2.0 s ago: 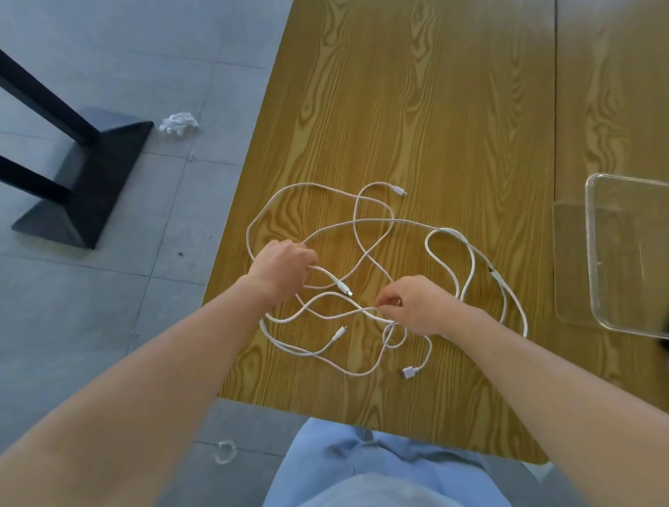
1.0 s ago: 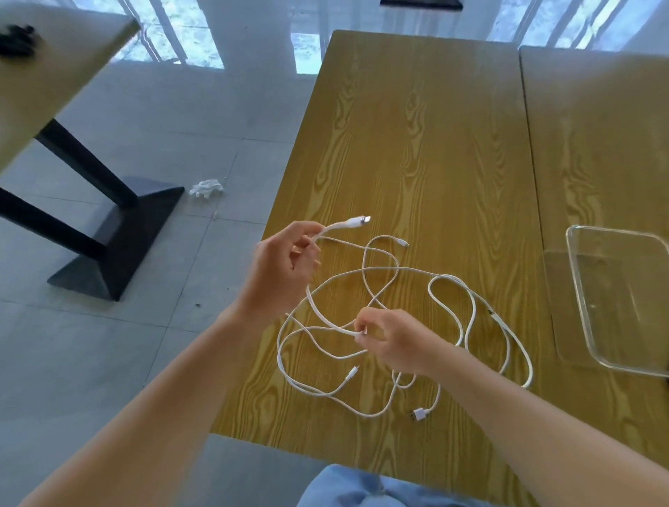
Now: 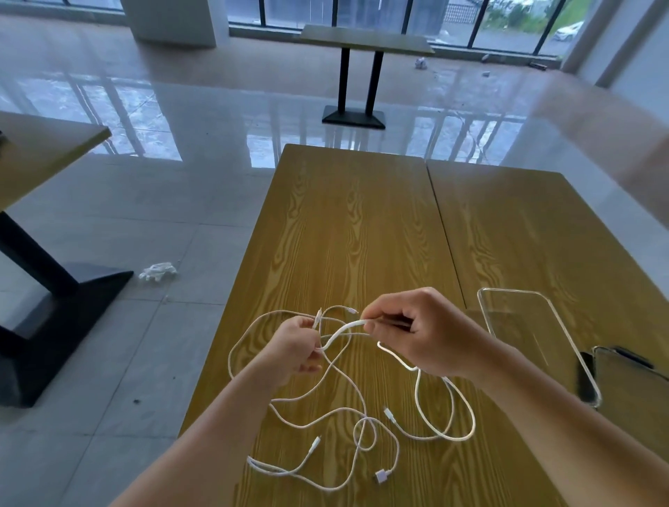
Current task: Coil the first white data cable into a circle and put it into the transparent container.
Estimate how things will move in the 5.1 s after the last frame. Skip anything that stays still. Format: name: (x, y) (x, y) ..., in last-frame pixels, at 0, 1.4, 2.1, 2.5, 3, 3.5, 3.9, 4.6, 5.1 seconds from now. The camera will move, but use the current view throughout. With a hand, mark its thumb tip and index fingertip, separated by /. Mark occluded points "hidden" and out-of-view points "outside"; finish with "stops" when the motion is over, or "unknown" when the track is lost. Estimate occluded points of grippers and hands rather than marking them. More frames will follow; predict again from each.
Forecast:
thick white data cable: (383, 347) (413, 349) (378, 321) (377, 286) (375, 251) (378, 266) (360, 258) (367, 253) (338, 260)
left hand: (314, 342)/(319, 328) (342, 287)/(371, 289) (285, 253)/(302, 248) (293, 223)/(317, 226) (361, 216)/(402, 244) (383, 257)/(404, 272) (358, 244)/(382, 247) (341, 216)/(363, 210) (309, 207)/(331, 206)
right hand: (367, 325)/(358, 331) (406, 283)/(403, 282) (390, 328)/(371, 313) (390, 283)/(377, 284) (396, 226)/(391, 236) (395, 245)/(397, 249) (455, 203)/(448, 206) (394, 272)/(392, 282) (405, 271)/(391, 272)

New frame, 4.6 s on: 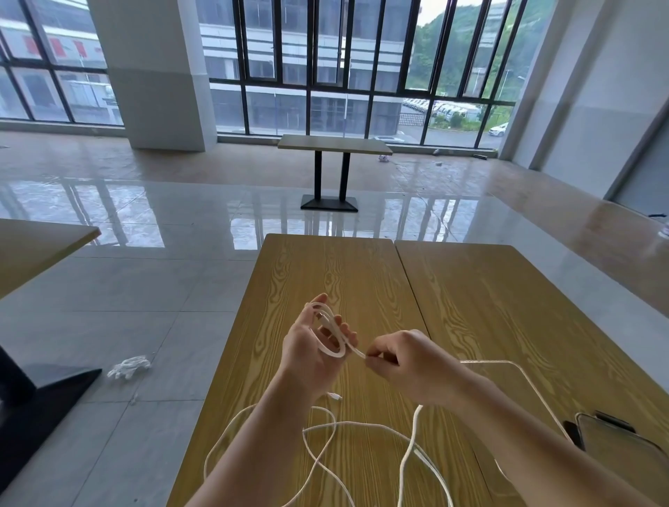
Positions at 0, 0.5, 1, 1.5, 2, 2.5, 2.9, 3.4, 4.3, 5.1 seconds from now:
thick white data cable: (340, 340) (313, 349) (351, 337) (342, 359) (331, 319) (304, 321) (322, 326) (358, 352) (335, 324) (295, 331)
left hand: (315, 307)/(334, 299) (286, 299)/(306, 298) (341, 292)/(378, 317) (356, 328)/(372, 338) (317, 292)/(339, 285) (280, 289)/(299, 286) (308, 280)/(330, 283) (365, 303)/(394, 334) (319, 294)/(341, 290) (277, 293)/(295, 300)
right hand: (365, 357)/(364, 366) (371, 357)/(360, 358) (362, 306)/(365, 315) (387, 310)/(386, 312) (391, 317)/(389, 329) (377, 352)/(364, 348) (368, 321)/(356, 326) (365, 310)/(371, 312) (393, 318)/(384, 322) (376, 362)/(364, 363)

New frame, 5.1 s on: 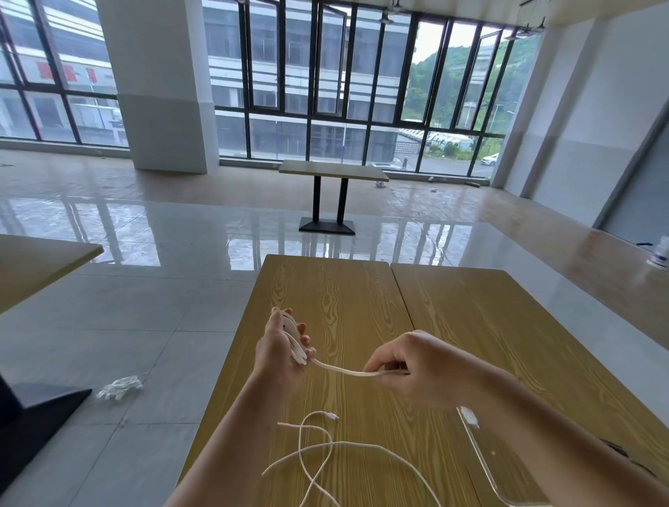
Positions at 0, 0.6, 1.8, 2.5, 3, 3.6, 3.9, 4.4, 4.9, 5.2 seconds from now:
thick white data cable: (298, 345) (348, 369) (417, 372) (479, 354) (463, 355) (455, 360) (452, 361) (454, 372) (456, 377) (457, 379)
left hand: (281, 309)/(297, 316) (340, 324)/(371, 342) (416, 341)/(436, 339) (473, 323)/(487, 328) (449, 332)/(464, 332) (436, 333)/(453, 333) (437, 335)/(449, 335) (455, 358)/(450, 350) (454, 363)/(449, 357) (457, 361)/(450, 356)
right hand: (373, 374)/(363, 376) (360, 338)/(356, 340) (456, 351)/(446, 353) (502, 348)/(477, 343) (485, 361)/(468, 361) (486, 383)/(490, 375) (477, 368)/(479, 362) (468, 374)/(471, 369) (474, 384)/(467, 368) (479, 390)/(464, 372)

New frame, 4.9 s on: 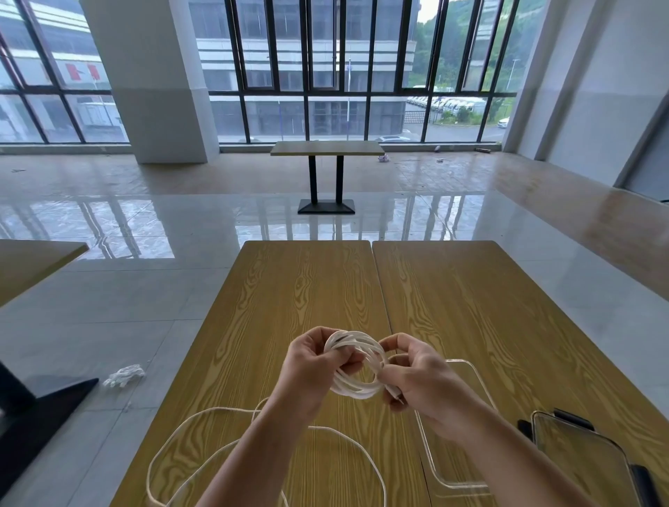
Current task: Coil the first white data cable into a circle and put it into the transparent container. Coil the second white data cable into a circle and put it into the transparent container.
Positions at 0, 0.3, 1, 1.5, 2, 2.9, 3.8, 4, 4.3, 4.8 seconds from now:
thick white data cable: (355, 364) (352, 367) (333, 399) (340, 413) (395, 403) (453, 409) (452, 400) stops
left hand: (356, 349)/(353, 343) (344, 349)/(353, 342) (311, 369)/(315, 360) (321, 382)/(327, 372) (376, 364)/(382, 359) (445, 397)/(444, 389) (450, 385)/(446, 385) (445, 380)/(449, 387) (446, 383)/(454, 393) (427, 376)/(433, 379)
right hand: (371, 371)/(369, 354) (373, 377)/(362, 359) (348, 403)/(335, 385) (347, 415)/(340, 400) (409, 404)/(402, 393) (469, 415)/(471, 409) (456, 410)/(466, 404) (460, 410)/(462, 405) (465, 410)/(461, 409) (476, 412)/(465, 405)

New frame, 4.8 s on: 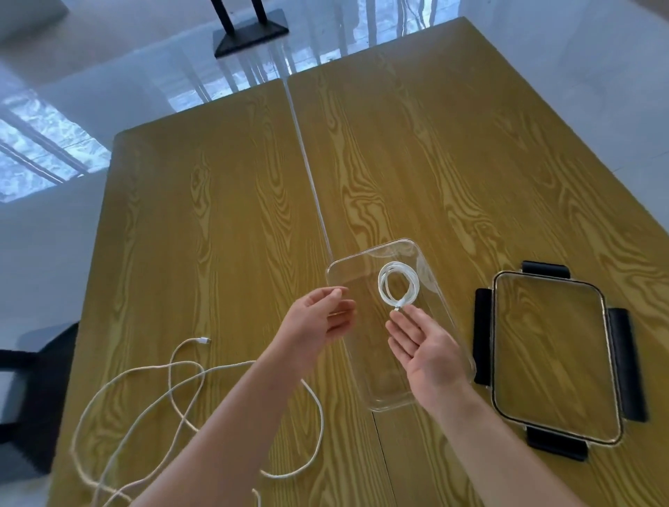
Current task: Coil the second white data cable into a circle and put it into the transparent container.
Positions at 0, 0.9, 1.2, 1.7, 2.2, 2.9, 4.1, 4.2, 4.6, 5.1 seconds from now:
braided white data cable: (225, 367) (225, 367) (225, 367) (225, 367) (210, 366) (170, 394) (195, 418) (211, 420) (134, 297) (151, 368)
left hand: (339, 293)/(349, 294) (118, 481)/(132, 475) outside outside (159, 500)/(164, 492) (108, 480)/outside outside outside outside outside
right hand: (411, 315)/(400, 305) (268, 393)/(254, 399) (244, 422)/(233, 430) (260, 471)/(261, 463) (268, 471)/(270, 483) (119, 482)/(114, 493) outside outside outside outside

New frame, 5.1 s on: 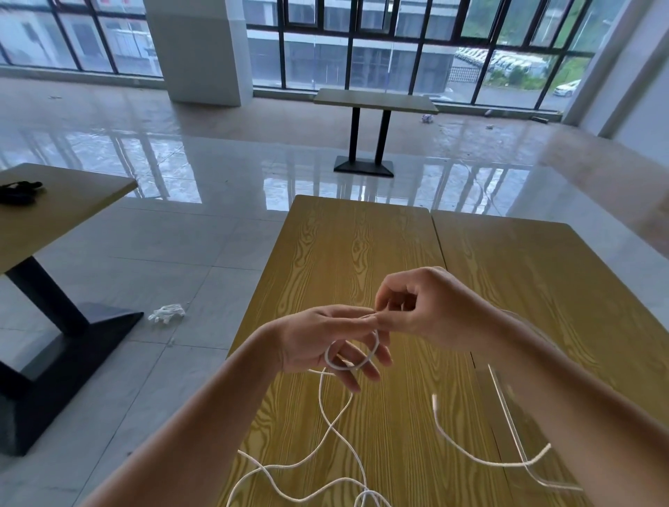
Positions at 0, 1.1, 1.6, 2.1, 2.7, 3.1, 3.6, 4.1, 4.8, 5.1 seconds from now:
braided white data cable: (361, 361) (382, 280) (376, 286) (398, 262) (389, 269) (415, 284) (409, 284) (393, 282) (397, 264) (389, 237)
left hand: (381, 318)/(392, 340) (344, 230)/(369, 218) (330, 201)/(325, 175) (316, 239)/(320, 210) (304, 240)/(298, 222) (311, 232)/(320, 242) (341, 256)/(355, 272) (373, 288)/(386, 305) (395, 310)/(394, 314) (338, 246)/(358, 242)
right hand: (364, 318)/(379, 316) (391, 282)/(378, 291) (395, 320)/(386, 289) (454, 282)/(438, 279) (440, 309)/(419, 289) (449, 269)/(433, 280) (451, 229)/(436, 254) (426, 229)/(423, 232) (447, 252)/(429, 245) (447, 273)/(428, 265)

